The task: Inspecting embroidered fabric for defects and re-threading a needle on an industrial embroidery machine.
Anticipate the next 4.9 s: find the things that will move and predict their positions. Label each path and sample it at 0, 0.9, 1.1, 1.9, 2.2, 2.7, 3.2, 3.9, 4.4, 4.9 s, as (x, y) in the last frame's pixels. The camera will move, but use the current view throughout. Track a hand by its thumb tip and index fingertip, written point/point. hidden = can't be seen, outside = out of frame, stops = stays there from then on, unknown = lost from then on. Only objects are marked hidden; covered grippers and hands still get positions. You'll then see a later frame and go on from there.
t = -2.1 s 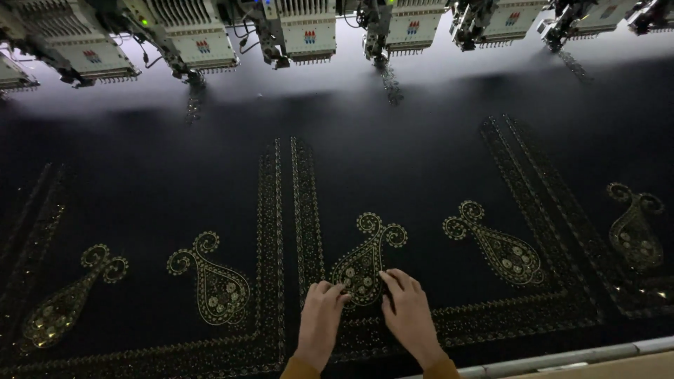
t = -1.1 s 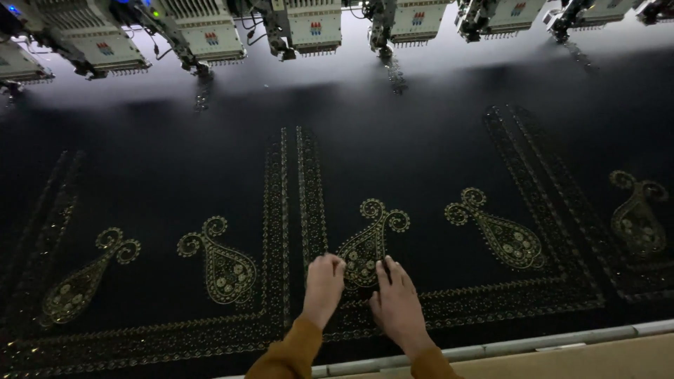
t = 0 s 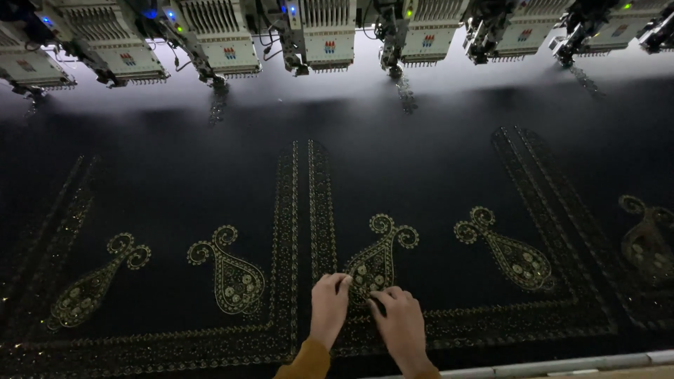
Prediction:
left hand: (347, 277)/(352, 280) (355, 295)/(370, 290) (365, 294)/(371, 288) (364, 277)/(371, 282) (353, 285)/(354, 290) (354, 283)/(356, 287) (360, 291)/(360, 294) (367, 293)/(354, 303) (355, 284)/(356, 295) (350, 280)/(349, 298)
right hand: (369, 301)/(372, 292) (374, 290)/(376, 295) (378, 290)/(379, 294) (382, 285)/(382, 289) (382, 291)/(382, 292) (381, 302)/(388, 279) (380, 305)/(385, 280) (383, 309)/(385, 281) stops

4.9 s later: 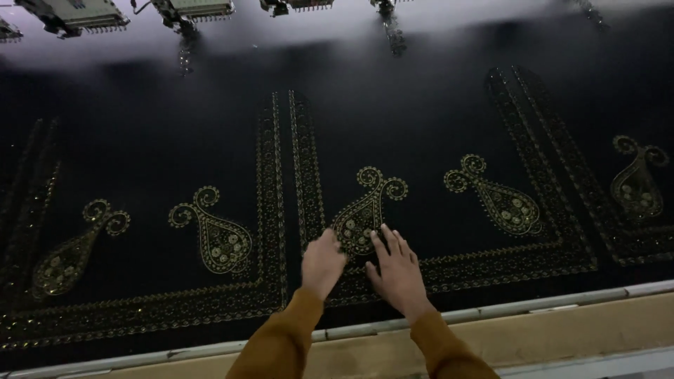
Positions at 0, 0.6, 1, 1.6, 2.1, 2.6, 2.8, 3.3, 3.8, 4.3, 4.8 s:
left hand: (335, 233)/(334, 250) (351, 266)/(346, 260) (336, 257)/(344, 256) (334, 234)/(337, 227) (257, 266)/(264, 263) outside outside outside unknown
right hand: (368, 262)/(372, 234) (367, 263)/(372, 234) (366, 261)/(371, 233) (366, 265)/(371, 237) (292, 281)/(294, 258) outside outside outside outside unknown

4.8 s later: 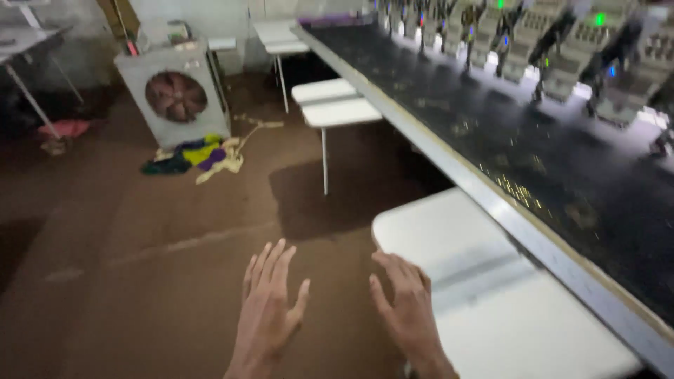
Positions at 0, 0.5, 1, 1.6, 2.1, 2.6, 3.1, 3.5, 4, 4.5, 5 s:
left hand: (305, 283)/(292, 249) outside (412, 372)/(393, 327) (342, 156)/(341, 135) (390, 112)/(394, 101) (418, 82)/(424, 73) (471, 68)/(474, 63) (497, 91)/(497, 91) (507, 89)/(508, 92) (506, 83)/(507, 89) (497, 88)/(497, 89)
right hand: (373, 280)/(373, 255) outside outside/(461, 351) (366, 158)/(370, 148) (398, 132)/(404, 125) (429, 94)/(435, 86) (477, 83)/(477, 86) (496, 105)/(500, 113) (508, 94)/(508, 99) (502, 103)/(502, 103) (513, 84)/(508, 88)

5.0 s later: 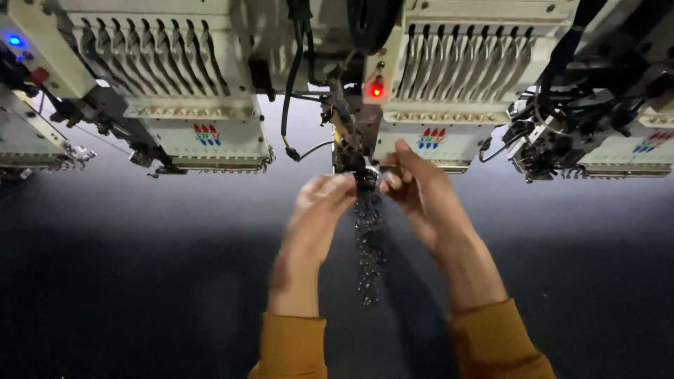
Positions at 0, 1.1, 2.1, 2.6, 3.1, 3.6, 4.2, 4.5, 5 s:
thin dark embroidery thread: (370, 179) (403, 179) (383, 159) (388, 152) (389, 153) (388, 156) (385, 157) (381, 164) (366, 192)
left hand: (349, 178)/(346, 178) (393, 157)/(400, 153) (370, 162)/(385, 167) (371, 164)/(375, 173) (382, 163)/(379, 171) (384, 162)/(381, 173) (383, 160)/(380, 170) (367, 174)/(376, 175) (330, 176)/(331, 181)
right hand: (400, 142)/(382, 158) (411, 204)/(412, 199) (396, 158)/(391, 157) (405, 145)/(406, 143) (400, 144)/(402, 145) (400, 144)/(401, 147) (392, 154)/(395, 150) (394, 151)/(398, 149) (370, 196)/(374, 208)

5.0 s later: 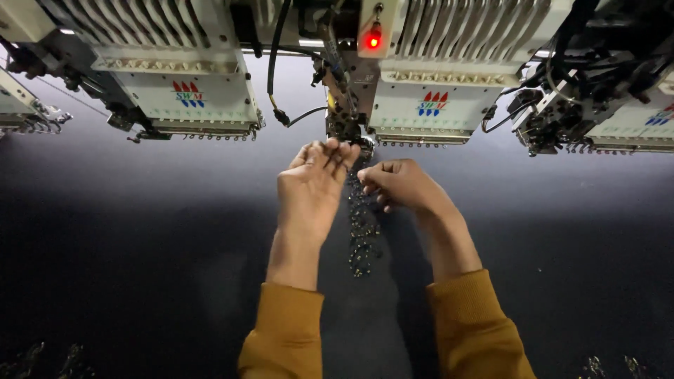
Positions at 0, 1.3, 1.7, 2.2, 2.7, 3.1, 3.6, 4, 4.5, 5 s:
thin dark embroidery thread: (358, 168) (359, 169) (371, 165) (371, 176) (374, 176) (382, 172) (358, 164) stops
left hand: (319, 150)/(320, 154) (337, 186)/(353, 192) (306, 168)/(324, 155) (366, 187)/(372, 186) (353, 179)/(374, 183) (360, 164)/(362, 161) (354, 166)/(356, 163) (355, 160)/(357, 159) (360, 152)/(361, 150) (342, 129)/(358, 180)
right hand: (362, 173)/(366, 186) (366, 165)/(361, 162) (383, 158)/(376, 160) (382, 158)/(379, 158) (378, 170)/(380, 171) (417, 195)/(417, 187) (358, 159)/(353, 187) (369, 166)/(365, 170) (364, 161)/(361, 166) (366, 163)/(367, 163)

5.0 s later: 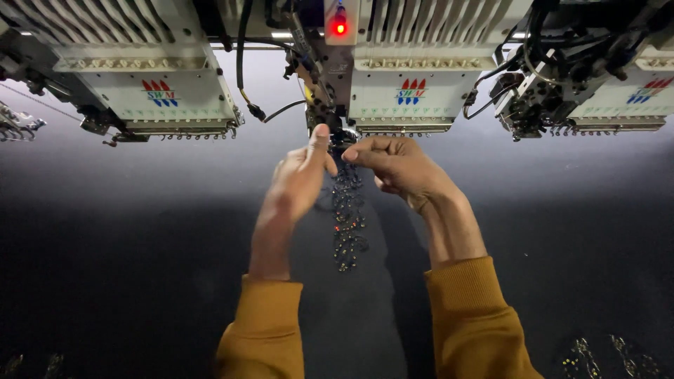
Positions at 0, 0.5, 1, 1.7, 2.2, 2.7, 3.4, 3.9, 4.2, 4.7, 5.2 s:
thin dark embroidery thread: (341, 155) (341, 158) (338, 162) (346, 147) (346, 148) (348, 148) (356, 143) (356, 142) (357, 139) (358, 142) (361, 137)
left hand: (318, 123)/(340, 174) (332, 148)/(339, 164) (330, 157)/(329, 166) (325, 151)/(321, 163) (326, 152)/(323, 163) (332, 157)/(328, 157) (346, 151)/(353, 136) (345, 156)/(349, 140) (350, 148)/(347, 133) (347, 161)/(344, 146) (270, 156)/(268, 160)
right hand: (347, 157)/(347, 156) (347, 160)/(346, 160) (346, 164)/(343, 163) (363, 144)/(370, 152) (364, 146)/(368, 150) (365, 144)/(370, 151) (363, 144)/(367, 147) (363, 143)/(367, 146) (363, 141)/(367, 145) (366, 142)/(367, 143) (371, 162)/(367, 138)

